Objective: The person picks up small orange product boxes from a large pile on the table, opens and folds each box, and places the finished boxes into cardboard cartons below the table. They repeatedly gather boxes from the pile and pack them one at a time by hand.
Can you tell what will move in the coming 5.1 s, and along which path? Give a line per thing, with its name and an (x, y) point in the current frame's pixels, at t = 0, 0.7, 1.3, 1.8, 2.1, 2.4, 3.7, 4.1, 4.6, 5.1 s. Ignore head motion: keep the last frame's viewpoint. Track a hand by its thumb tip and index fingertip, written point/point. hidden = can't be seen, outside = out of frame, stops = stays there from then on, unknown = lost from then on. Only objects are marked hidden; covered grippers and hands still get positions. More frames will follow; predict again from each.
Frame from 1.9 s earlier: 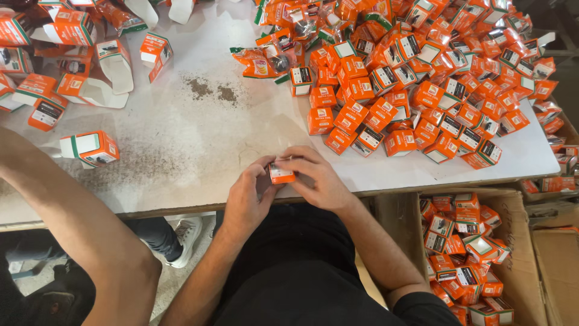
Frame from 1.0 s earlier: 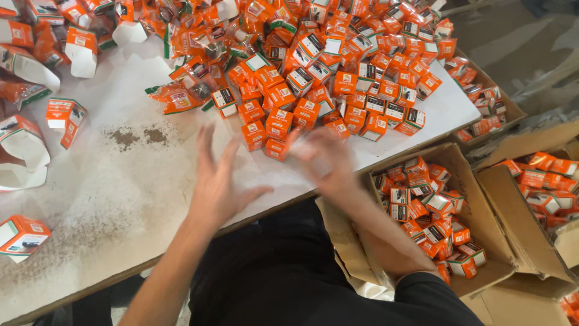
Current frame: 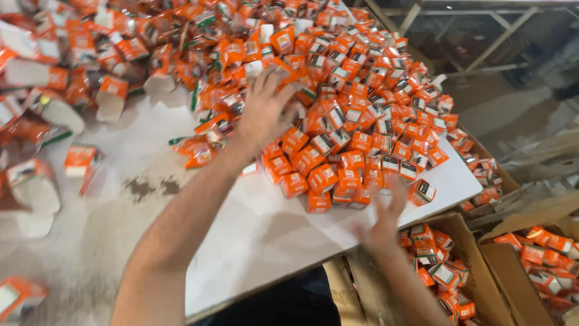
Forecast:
small orange product box: hidden hidden hidden hidden hidden hidden hidden (17, 191) (110, 191) (236, 252)
orange plastic parts packet: hidden hidden hidden hidden hidden hidden (174, 164) (223, 191) (267, 233) (264, 246)
bunch of orange plastic packets: (237, 104) (208, 114) (106, 172) stops
left hand: (294, 109)/(300, 85) (245, 121)/(248, 103) (278, 109)/(276, 100) (305, 95)/(304, 60) (288, 96)/(283, 67) (243, 100)/(247, 87) (52, 90)/(50, 76) (17, 194)/(22, 164) (115, 187)/(102, 175) (233, 252)/(220, 240)
right hand: (353, 216)/(372, 187) (329, 237)/(347, 211) (333, 237)/(347, 214) (334, 239)/(344, 218) (337, 237)/(345, 218) (337, 234)/(344, 215) (186, 176)/(165, 156) (230, 206)/(226, 194) (268, 225)/(256, 223) (246, 261)/(260, 223)

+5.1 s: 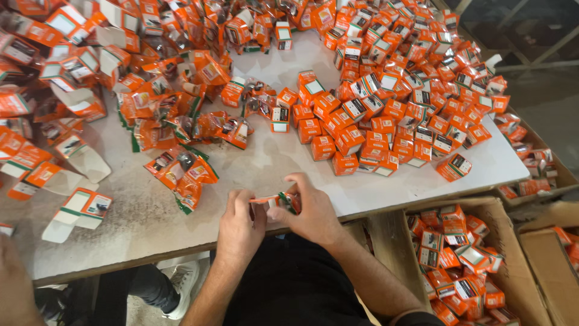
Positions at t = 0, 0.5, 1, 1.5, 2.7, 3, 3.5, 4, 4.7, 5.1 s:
small orange product box: (263, 204) (272, 200) (270, 194) (273, 196) (275, 193) (276, 199) (277, 200) (388, 92) (395, 89) (395, 89)
orange plastic parts packet: (289, 201) (291, 198) (293, 194) (277, 202) hidden hidden hidden hidden hidden hidden
orange plastic parts packet: (194, 184) (194, 184) (194, 184) (194, 184) (194, 184) (194, 184) (194, 184) (246, 186) (289, 196) (304, 193)
left hand: (261, 206)/(251, 191) (275, 217)/(262, 206) (276, 215)/(266, 182) (276, 218)/(275, 192) (274, 211)/(271, 199) (274, 213)/(265, 204) (275, 216)/(272, 207) (238, 201)/(240, 183) (237, 87)/(235, 73) (242, 98)/(233, 72)
right hand: (272, 212)/(288, 179) (279, 187)/(282, 179) (316, 193)/(310, 185) (299, 208)/(286, 199) (279, 201)/(276, 191) (282, 213)/(272, 194) (284, 216)/(274, 196) (382, 105)/(388, 88) (292, 201)/(281, 187) (295, 189)/(296, 188)

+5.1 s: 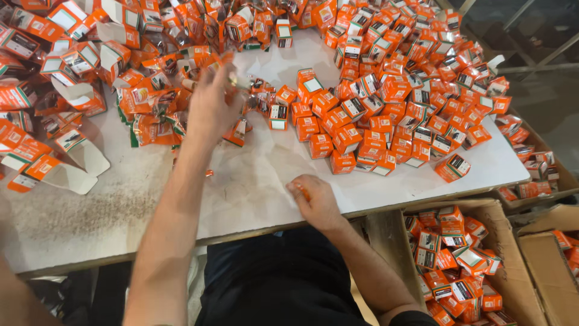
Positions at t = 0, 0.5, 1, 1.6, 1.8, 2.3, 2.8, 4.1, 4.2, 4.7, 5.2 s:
small orange product box: (228, 80) (269, 201) (267, 197) (270, 189) (266, 188) (265, 190) (270, 190) (276, 189) (274, 186) (272, 187) (275, 193)
orange plastic parts packet: (301, 191) (293, 195) (289, 191) (302, 184) (273, 186) (268, 198) (272, 196) (275, 190) hidden hidden hidden
left hand: (241, 95)/(232, 69) (258, 217)/(258, 205) (260, 216)/(250, 207) (270, 208)/(266, 176) (270, 209)/(265, 174) (269, 210)/(266, 176) (270, 210)/(264, 182) (272, 212)/(265, 187) (273, 211)/(268, 186) (273, 212)/(271, 190) (274, 211)/(268, 193)
right hand: (292, 187)/(294, 186) (281, 189)/(282, 180) (281, 185)/(281, 180) (308, 189)/(307, 177) (285, 203)/(275, 190) (275, 200)/(265, 189) (276, 195)/(272, 182) (278, 193)/(287, 176) (278, 192)/(287, 173) (281, 198)/(274, 183) (282, 195)/(277, 178)

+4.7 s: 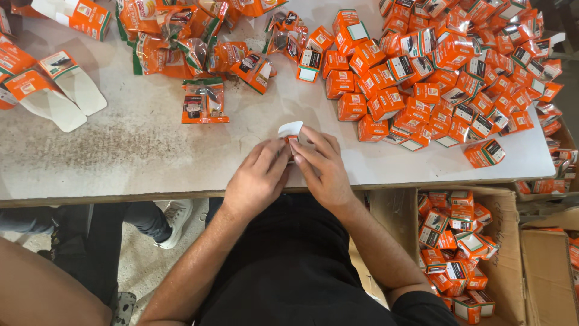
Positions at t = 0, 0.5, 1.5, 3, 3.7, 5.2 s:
small orange product box: (290, 145) (296, 152) (315, 146) (446, 64) stops
orange plastic parts packet: (204, 101) (204, 101) (204, 101) (307, 160) (315, 158) (290, 164)
left hand: (285, 170)/(288, 147) (286, 170)/(284, 150) (257, 155)/(255, 134) (273, 163)/(273, 157) (287, 176)/(278, 152) (290, 180)/(284, 156)
right hand: (296, 157)/(292, 141) (297, 154)/(295, 135) (307, 158)/(307, 144) (289, 157)/(300, 134) (301, 159)/(310, 151) (289, 162)/(290, 152)

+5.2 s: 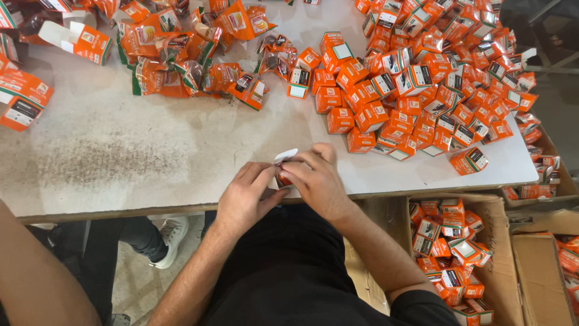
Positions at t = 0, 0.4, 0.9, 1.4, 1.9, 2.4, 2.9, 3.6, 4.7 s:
small orange product box: (285, 170) (284, 167) (285, 165) (286, 178) (287, 175) (289, 175) (418, 98) (411, 74) (411, 74)
small orange product box: (82, 41) (82, 41) (82, 41) (82, 41) (82, 41) (82, 41) (82, 41) (58, 25) (288, 175)
orange plastic parts packet: (247, 91) (247, 91) (247, 91) (247, 91) (247, 91) (247, 91) (253, 93) (287, 167) (313, 176)
left hand: (284, 192)/(277, 168) (280, 188)/(272, 169) (284, 187)/(280, 170) (279, 188)/(270, 172) (284, 192)/(281, 174) (280, 195)/(281, 185) (252, 102)/(251, 81) (89, 12)/outside (267, 192)/(277, 176)
right hand: (283, 174)/(283, 165) (284, 186)/(283, 164) (294, 184)/(289, 168) (289, 192)/(285, 171) (291, 185)/(288, 172) (288, 195)/(285, 177) (418, 110)/(427, 94) (281, 176)/(284, 156) (299, 164)/(302, 161)

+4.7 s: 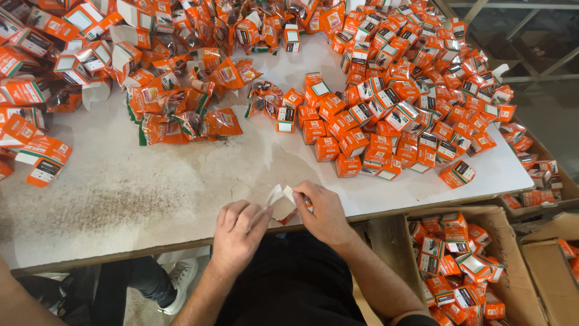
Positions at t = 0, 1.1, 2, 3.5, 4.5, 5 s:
small orange product box: (282, 205) (278, 196) (276, 195) (282, 201) (372, 112) (372, 125)
orange plastic parts packet: (306, 203) (304, 196) (275, 202) hidden hidden hidden
orange plastic parts packet: (222, 123) (222, 123) (222, 123) (222, 123) (223, 122) (264, 181)
orange plastic parts packet: (188, 125) (188, 125) (188, 125) (188, 125) (187, 121) (244, 148)
left hand: (265, 223)/(272, 206) (276, 217)/(275, 183) (278, 218)/(275, 192) (278, 214)/(267, 191) (215, 138)/(213, 117) (239, 141)/(240, 131)
right hand: (294, 194)/(297, 190) (297, 211)/(310, 187) (281, 199)/(279, 194) (287, 217)/(282, 196) (370, 122)/(377, 113) (262, 198)/(257, 165)

